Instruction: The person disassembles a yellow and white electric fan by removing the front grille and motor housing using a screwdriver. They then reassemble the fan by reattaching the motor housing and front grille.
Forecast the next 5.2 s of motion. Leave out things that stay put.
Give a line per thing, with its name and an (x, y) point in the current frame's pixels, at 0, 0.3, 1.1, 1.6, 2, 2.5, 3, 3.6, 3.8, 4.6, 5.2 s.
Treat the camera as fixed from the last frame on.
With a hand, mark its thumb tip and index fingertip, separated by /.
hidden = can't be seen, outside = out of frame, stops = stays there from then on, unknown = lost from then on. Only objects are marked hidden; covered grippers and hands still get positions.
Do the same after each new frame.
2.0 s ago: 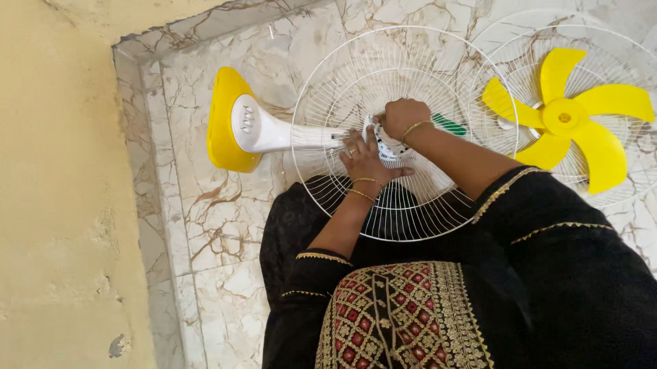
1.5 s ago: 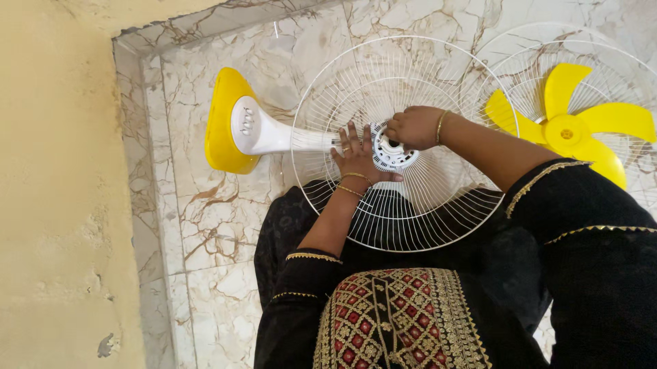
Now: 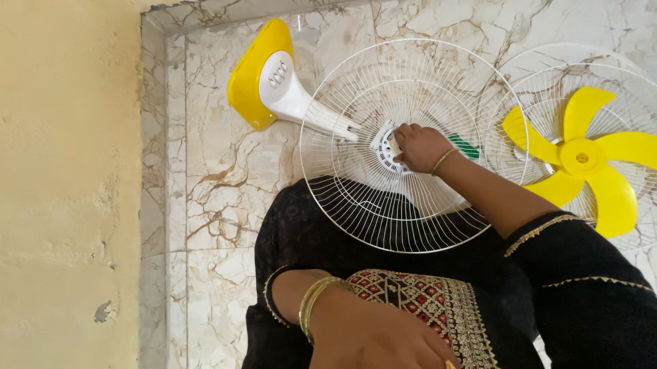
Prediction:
yellow and white fan body: (292, 100) (287, 100) (294, 96) (299, 86) (303, 89) (305, 76) (303, 87) (302, 84) (302, 84) (304, 78) (305, 76)
left hand: outside (408, 191)/(393, 136) (411, 192)/(384, 130) (416, 190)/(384, 129) (416, 190)/(383, 130) (415, 184)/(379, 129) (408, 174)/(394, 126) (403, 174)/(394, 127) (403, 172)/(393, 127) (398, 143)/(395, 137) (378, 160)/(382, 136)
right hand: (397, 162)/(400, 135) (400, 164)/(400, 144) (419, 168)/(400, 139) (395, 148)/(404, 145) (421, 159)/(414, 138) (398, 154)/(416, 148) (410, 150)/(398, 135) (402, 152)/(397, 131) (406, 158)/(392, 127) (395, 161)/(395, 133) (394, 165)/(396, 138)

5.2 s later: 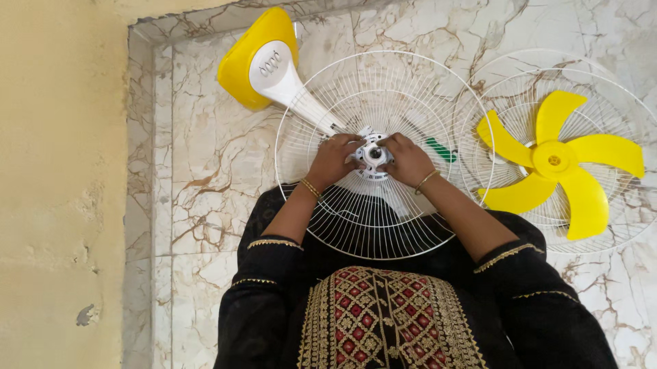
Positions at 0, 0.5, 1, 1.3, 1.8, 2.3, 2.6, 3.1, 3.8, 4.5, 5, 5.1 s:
yellow and white fan body: (287, 88) (296, 89) (293, 92) (299, 85) (298, 80) (299, 78) (301, 78) (302, 72) (305, 69) (306, 73) (302, 68) (303, 67)
white wire rear fan grille: (383, 155) (385, 167) (384, 170) (382, 168) (380, 163) (383, 156) (387, 158) (389, 157) (391, 155) (388, 158) (386, 151) (387, 151)
white plastic lock nut: (375, 154) (375, 167) (376, 167) (374, 165) (375, 160) (373, 155) (379, 158) (377, 157) (380, 156) (378, 155) (375, 148) (374, 147)
left hand: (362, 167)/(365, 144) (361, 170)/(365, 158) (368, 176)/(363, 148) (358, 168)/(362, 150) (374, 198)/(354, 142) (383, 195)/(351, 143) (375, 202)/(357, 142) (379, 201)/(356, 142) (373, 203)/(358, 141) (376, 195)/(352, 139) stops
right hand: (378, 171)/(379, 145) (366, 178)/(385, 163) (387, 178)/(374, 156) (368, 182)/(385, 163) (378, 177)/(373, 152) (362, 165)/(384, 149) (391, 177)/(371, 149) (367, 170)/(380, 148) (384, 177)/(388, 148) (384, 172)/(372, 149) (361, 152)/(381, 141) (364, 158)/(383, 141)

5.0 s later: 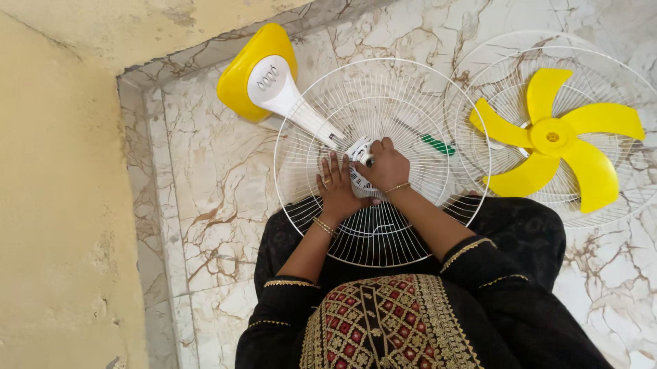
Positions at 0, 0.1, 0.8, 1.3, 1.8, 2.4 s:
white wire rear fan grille: (380, 162) (380, 161) (380, 166) (379, 168) (379, 162) (360, 153)
white plastic lock nut: (369, 161) (368, 160) (370, 167) (370, 167) (368, 163) (359, 152)
left hand: (380, 202)/(342, 155) (380, 203)/(342, 154) (378, 214)/(349, 149) (373, 213)/(350, 150) (376, 206)/(348, 148) (369, 194)/(337, 151)
right hand: (355, 167)/(372, 153) (358, 173)/(374, 153) (363, 182)/(384, 169) (382, 184)/(368, 162) (363, 175)/(369, 155) (521, 114)/(563, 112)

